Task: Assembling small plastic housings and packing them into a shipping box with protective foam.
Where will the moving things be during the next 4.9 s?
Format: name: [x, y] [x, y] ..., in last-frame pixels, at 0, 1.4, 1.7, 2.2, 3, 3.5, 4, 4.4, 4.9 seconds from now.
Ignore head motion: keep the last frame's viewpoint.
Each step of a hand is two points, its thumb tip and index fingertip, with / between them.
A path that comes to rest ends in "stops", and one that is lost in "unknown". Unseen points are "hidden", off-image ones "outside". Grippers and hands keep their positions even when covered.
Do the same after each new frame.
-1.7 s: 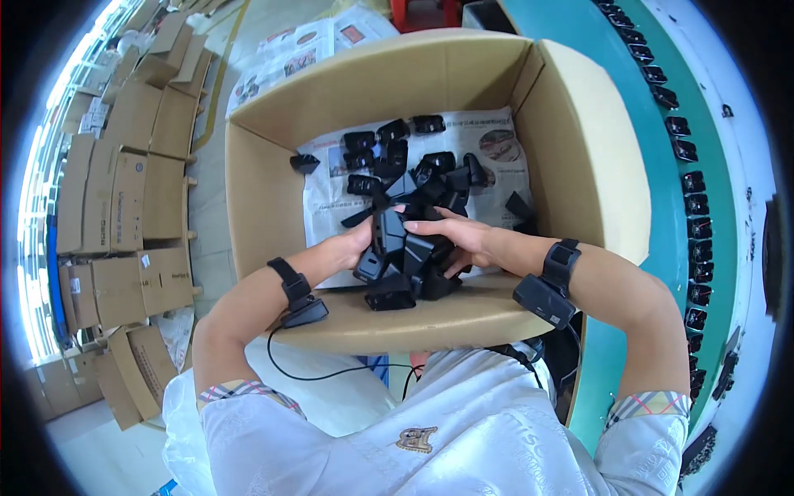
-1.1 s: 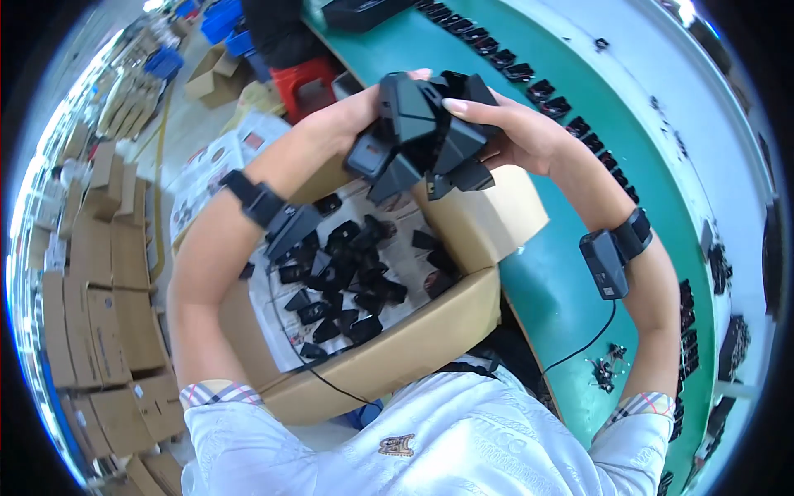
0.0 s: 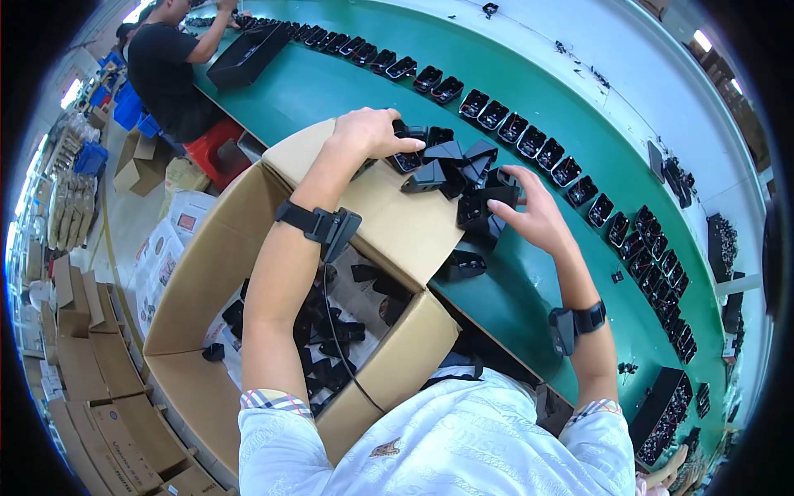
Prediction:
bunch of black plastic housings: [297, 328] [297, 328] [302, 318] [327, 360] [339, 366] [322, 352] [324, 351] [284, 329] [358, 173]
left hand: [423, 147]/[393, 123] [252, 338]/[229, 327] [273, 339]/[253, 342] [299, 346]/[306, 354] [307, 357]/[325, 371] [288, 341]/[315, 346] [302, 331]/[315, 331] [267, 307]/[278, 301] [366, 168]/[354, 125]
right hand: [494, 207]/[507, 168] [341, 237]/[326, 197] [272, 295]/[275, 262] [310, 338]/[322, 314] [318, 352]/[336, 347] [322, 351]/[328, 348] [317, 362]/[315, 347] [273, 348]/[265, 320] [363, 203]/[358, 125]

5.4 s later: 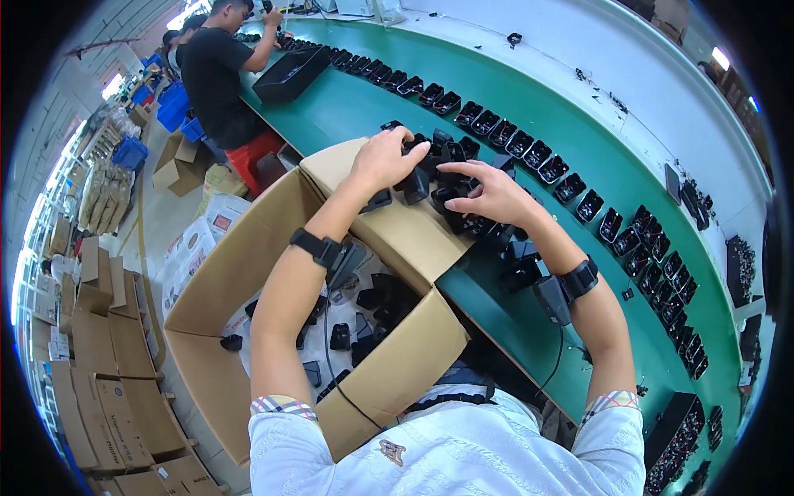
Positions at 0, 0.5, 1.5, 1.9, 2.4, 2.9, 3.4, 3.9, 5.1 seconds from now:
bunch of black plastic housings: hidden hidden [302, 318] [306, 318] [343, 338] [350, 352] [348, 349] [345, 351] [323, 163]
left hand: [426, 147]/[408, 141] [350, 197]/[344, 185] [288, 311]/[272, 306] [297, 312]/[277, 295] [329, 327]/[323, 306] [318, 323]/[339, 327] [307, 317]/[342, 331] [320, 330]/[350, 339] [308, 148]/[323, 136]
right hand: [451, 207]/[444, 167] [476, 206]/[472, 179] [296, 298]/[306, 275] [306, 308]/[296, 291] [345, 314]/[353, 296] [336, 323]/[366, 304] [330, 330]/[364, 324] [322, 353]/[353, 328] [334, 207]/[329, 129]

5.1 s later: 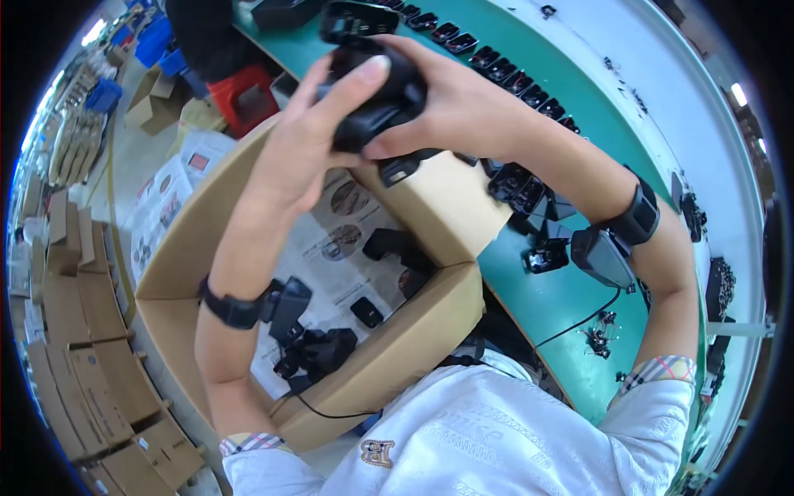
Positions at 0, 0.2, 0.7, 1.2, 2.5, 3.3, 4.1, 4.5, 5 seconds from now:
bunch of black plastic housings: [375, 93] [469, 104] [486, 135] [489, 157] hidden hidden hidden hidden hidden
bunch of black plastic housings: [316, 353] [316, 353] [316, 353] [316, 353] [316, 353] [316, 353] [320, 353] [327, 349] [341, 340]
black plastic housing: [209, 302] [209, 302] [209, 302] [209, 302] [209, 302] [216, 302] [314, 323] hidden hidden
left hand: [376, 68]/[374, 60] [489, 99]/[463, 72] [471, 152]/[466, 100] [466, 152]/[463, 136] [274, 299]/[254, 267] [232, 310]/[216, 294] [326, 339]/[320, 322] [283, 356]/[268, 346] [304, 345]/[300, 359]
right hand: [382, 152]/[379, 54] [471, 146]/[471, 62] [506, 180]/[503, 106] [519, 184]/[513, 141] [335, 186]/[327, 161] [359, 261]/[358, 236] [343, 300]/[355, 283] [374, 263]/[380, 246] [370, 302]/[381, 273]

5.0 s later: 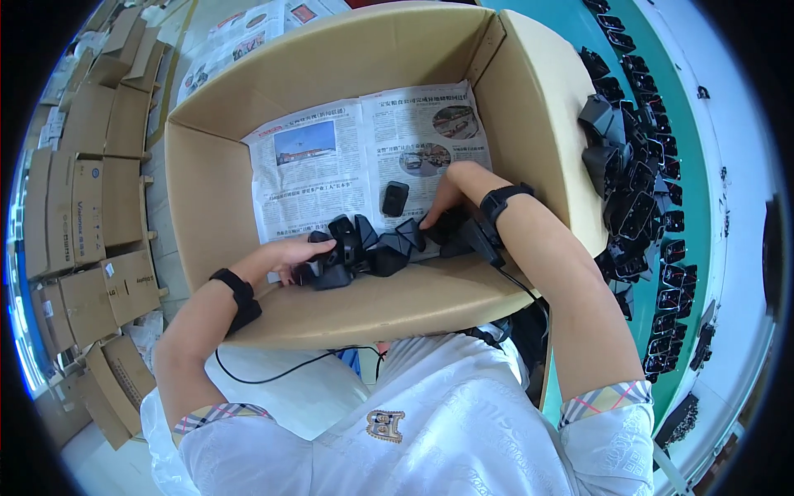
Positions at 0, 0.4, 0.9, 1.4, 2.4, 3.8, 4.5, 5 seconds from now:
bunch of black plastic housings: [366, 250] [385, 242] [380, 248] [375, 250] [371, 244] [635, 150] [620, 175] [616, 171]
left hand: [332, 240]/[315, 250] [345, 220]/[344, 239] [363, 212]/[375, 232] [366, 205]/[387, 237] [373, 233]/[373, 219] [649, 169]/[653, 93] [628, 163]/[633, 123] [483, 146]/[495, 127]
right hand: [427, 233]/[443, 209] [399, 221]/[429, 212] [368, 214]/[381, 234] [372, 209]/[386, 215] [360, 246]/[379, 213] [651, 201]/[683, 149] [654, 204]/[661, 176] [690, 167]/[683, 157]

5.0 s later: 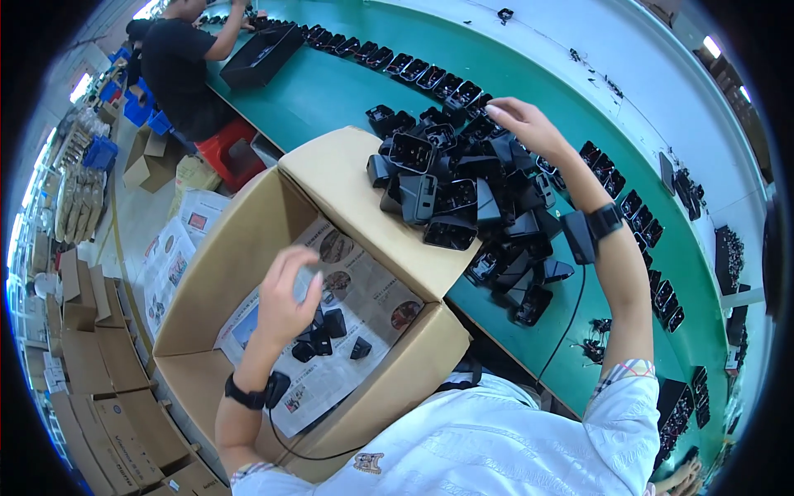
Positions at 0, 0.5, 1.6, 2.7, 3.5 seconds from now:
small handful of black plastic housings: [318, 334] [311, 328] [312, 327] [324, 327] [322, 360]
left hand: [317, 278]/[313, 260] [299, 337]/[292, 318] [319, 336]/[295, 303] [329, 333]/[317, 310] [317, 391]/[314, 364]
right hand: [491, 109]/[489, 105] [483, 106]/[487, 115] [495, 135]/[502, 148] [445, 107]/[456, 120] [347, 320]/[324, 320]

